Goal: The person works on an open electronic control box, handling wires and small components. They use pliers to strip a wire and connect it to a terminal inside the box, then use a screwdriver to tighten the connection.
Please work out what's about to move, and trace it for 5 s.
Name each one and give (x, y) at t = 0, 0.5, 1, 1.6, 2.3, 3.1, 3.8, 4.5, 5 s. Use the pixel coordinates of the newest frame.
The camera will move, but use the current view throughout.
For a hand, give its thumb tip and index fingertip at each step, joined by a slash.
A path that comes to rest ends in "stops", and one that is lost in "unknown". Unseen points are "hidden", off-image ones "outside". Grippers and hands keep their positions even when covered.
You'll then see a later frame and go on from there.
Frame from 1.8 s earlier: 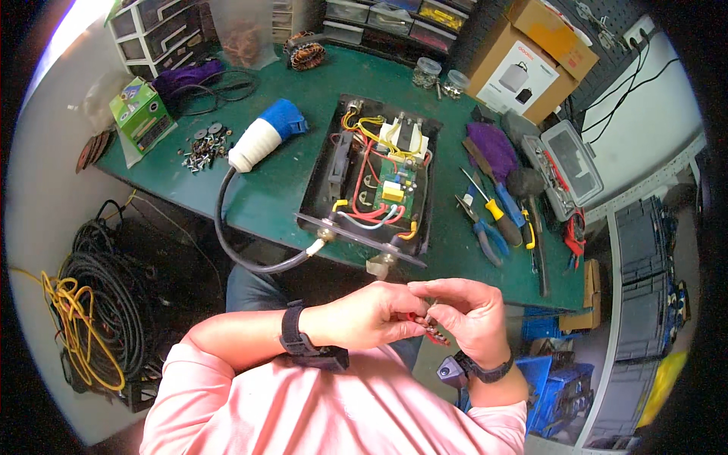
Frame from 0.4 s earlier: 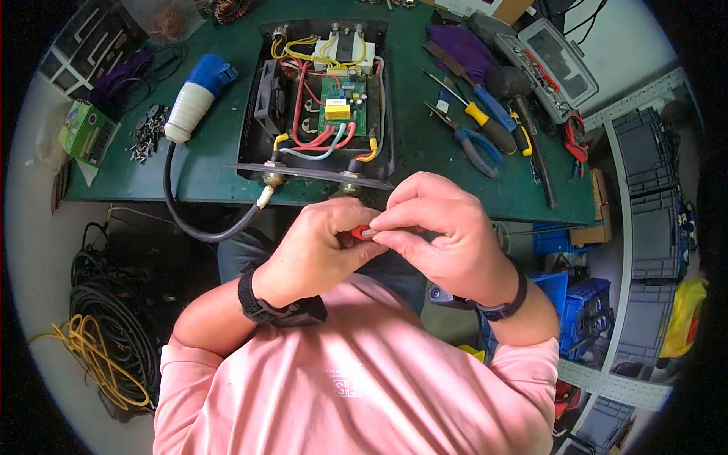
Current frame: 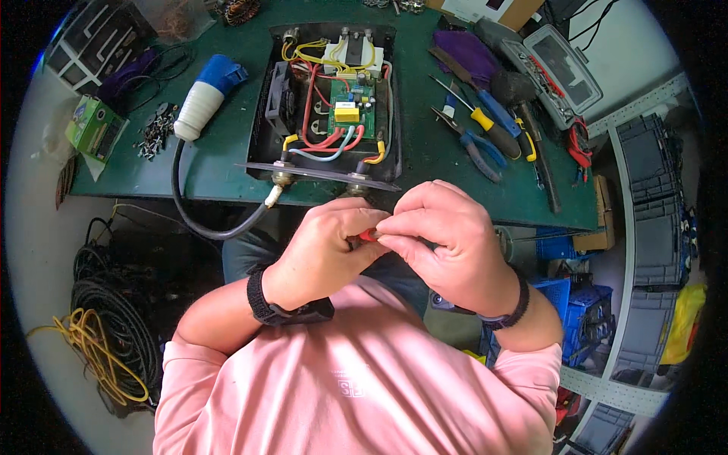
red screwdriver bit holder: (367, 235) (371, 239) (370, 238) (366, 232) (427, 149) (487, 81) (508, 56) hidden hidden
left hand: (384, 246)/(390, 223) (381, 249)/(388, 223) (380, 250)/(384, 228) (382, 240)/(387, 222) (349, 231)/(348, 186) (188, 244)/(187, 234) (178, 227)/(177, 219) (165, 226)/(164, 215) (157, 256)/(152, 244)
right hand: (389, 242)/(388, 229) (388, 246)/(387, 234) (393, 247)/(388, 235) (389, 246)/(385, 214) (474, 157)/(481, 144) (525, 45)/(524, 47) (589, 81)/(597, 90) (546, 109)/(554, 90) (549, 94)/(553, 91)

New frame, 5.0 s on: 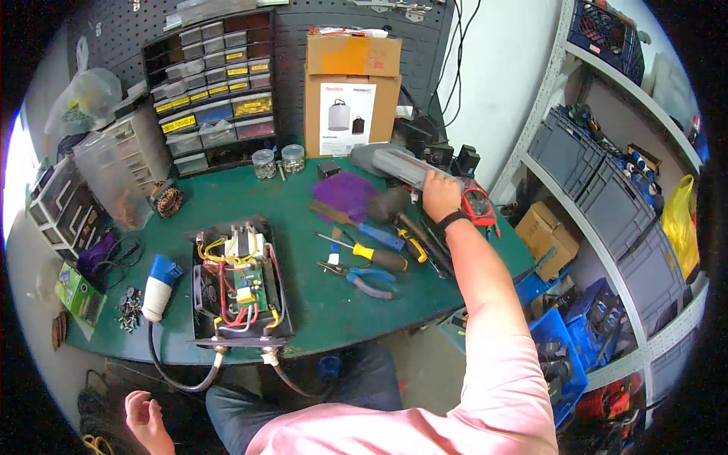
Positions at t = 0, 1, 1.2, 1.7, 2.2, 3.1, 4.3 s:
red screwdriver bit holder: hidden (199, 222) (159, 253) hidden hidden (153, 286) (182, 225)
grey socket set case with clear lid: (412, 171) (190, 248) (143, 269) (141, 262) (143, 268) (145, 306) (137, 305)
left hand: (150, 401)/(145, 393) (133, 272)/(185, 275) (112, 303)/(145, 295) (108, 322)/(134, 302) (113, 343)/(145, 315) (113, 352)/(148, 343) (64, 316)/(81, 316)
right hand: (431, 184)/(434, 179) (296, 223)/(267, 195) (231, 237)/(193, 208) (174, 283)/(174, 248) (187, 300)/(231, 163) (205, 308)/(193, 296) (202, 256)/(193, 257)

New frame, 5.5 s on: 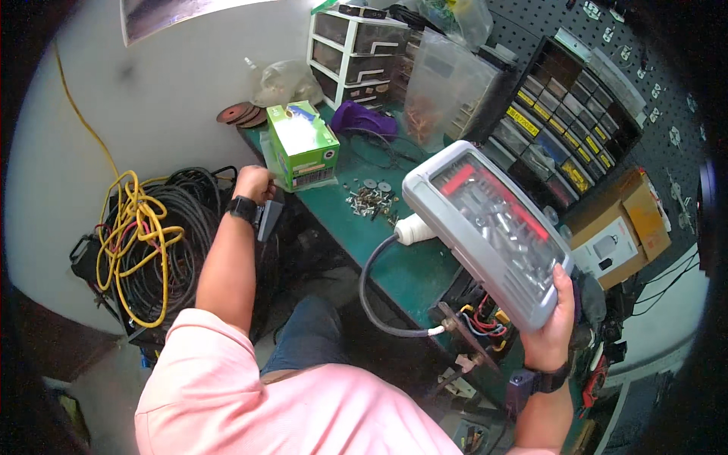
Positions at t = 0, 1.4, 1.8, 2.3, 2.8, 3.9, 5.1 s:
red screwdriver bit holder: (457, 180) hidden (314, 130) hidden hidden hidden hidden
grey socket set case with clear lid: (487, 231) (348, 146) (343, 153) (341, 151) (312, 143) (319, 155) (319, 155)
green cardboard box: (303, 144) (280, 159) (269, 158) (263, 169) (241, 162) (294, 110) (293, 108)
left hand: (272, 173)/(273, 178) (254, 170)/(273, 170) (241, 174)/(260, 166) (233, 186)/(255, 171) (210, 181)/(238, 162) (280, 111)/(299, 109) (288, 140)/(275, 136)
right hand: (561, 265)/(537, 249) (374, 155)/(381, 156) (372, 166)/(377, 163) (373, 154)/(375, 159) (338, 139)/(328, 147) (296, 124)/(326, 90) (297, 118)/(327, 90)

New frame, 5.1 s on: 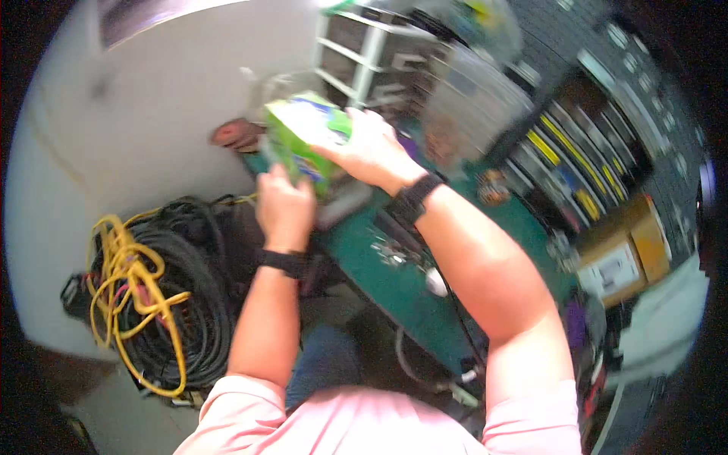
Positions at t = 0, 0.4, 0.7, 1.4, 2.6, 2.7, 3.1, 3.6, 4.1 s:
green cardboard box: (307, 136) (322, 141) stops
left hand: (302, 176)/(284, 169) (357, 167)/(349, 156) (462, 271)/(462, 262) (505, 370)/(503, 354) (508, 362)/(502, 348) (508, 366)/(502, 351) (503, 369)/(507, 352) (464, 370)/(476, 349) (464, 368)/(474, 349)
right hand: (319, 156)/(350, 117) (593, 277)/(605, 245) (562, 414)/(574, 399) (522, 408)/(530, 402) (524, 407)/(531, 401) (524, 407)/(531, 401) (523, 418)/(529, 408) (536, 358)/(539, 341) (524, 357)/(536, 334)

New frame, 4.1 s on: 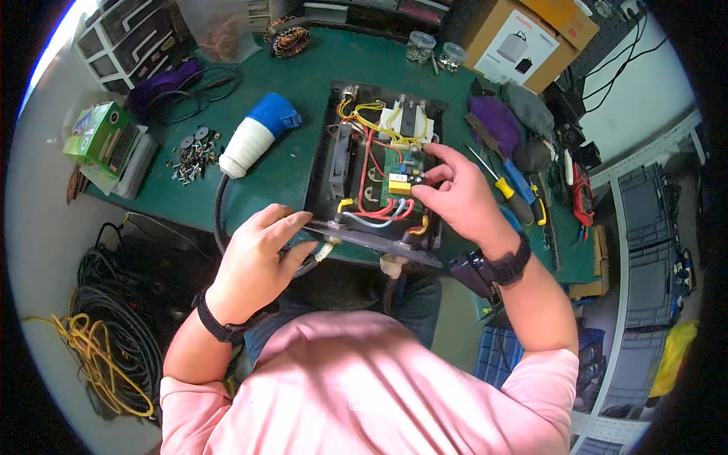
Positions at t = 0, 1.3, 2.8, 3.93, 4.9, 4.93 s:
green cardboard box: (104, 136) (104, 136) (104, 136) (104, 136) (88, 137) (89, 139)
open black electronic control box: (379, 171) (380, 170) (386, 169) (392, 147) stops
left hand: (309, 247)/(307, 217) (305, 257)/(306, 209) (325, 274)/(326, 213) (101, 205)/(108, 199) (119, 141)/(83, 156) (117, 139)/(82, 155)
right hand: (416, 191)/(424, 153) (399, 221)/(399, 184) (452, 252)/(452, 241) (458, 192)/(454, 159) (142, 191)/(145, 122) (141, 193)/(144, 124)

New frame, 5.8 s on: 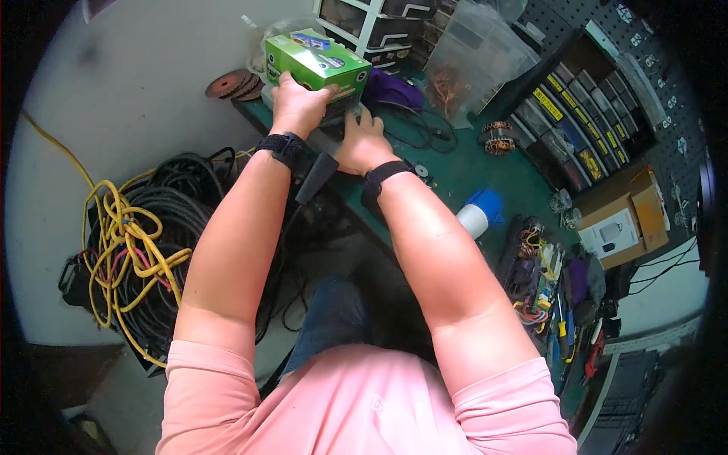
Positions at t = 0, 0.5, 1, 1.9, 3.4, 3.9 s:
grey socket set case with clear lid: (326, 127) (337, 165) (353, 159) (359, 243) (576, 358) (574, 354)
green cardboard box: (317, 67) (318, 79) (317, 76) (324, 96) stops
left hand: (332, 87)/(294, 76) (316, 84)/(301, 78) (316, 88)/(308, 91) (214, 6)/(220, 4) (562, 351)/(569, 344) (557, 349)/(566, 341)
right hand: (323, 156)/(351, 109) (334, 206)/(356, 153) (330, 183)/(339, 158) (387, 278)/(387, 250) (557, 387)/(576, 374) (558, 369)/(560, 367)

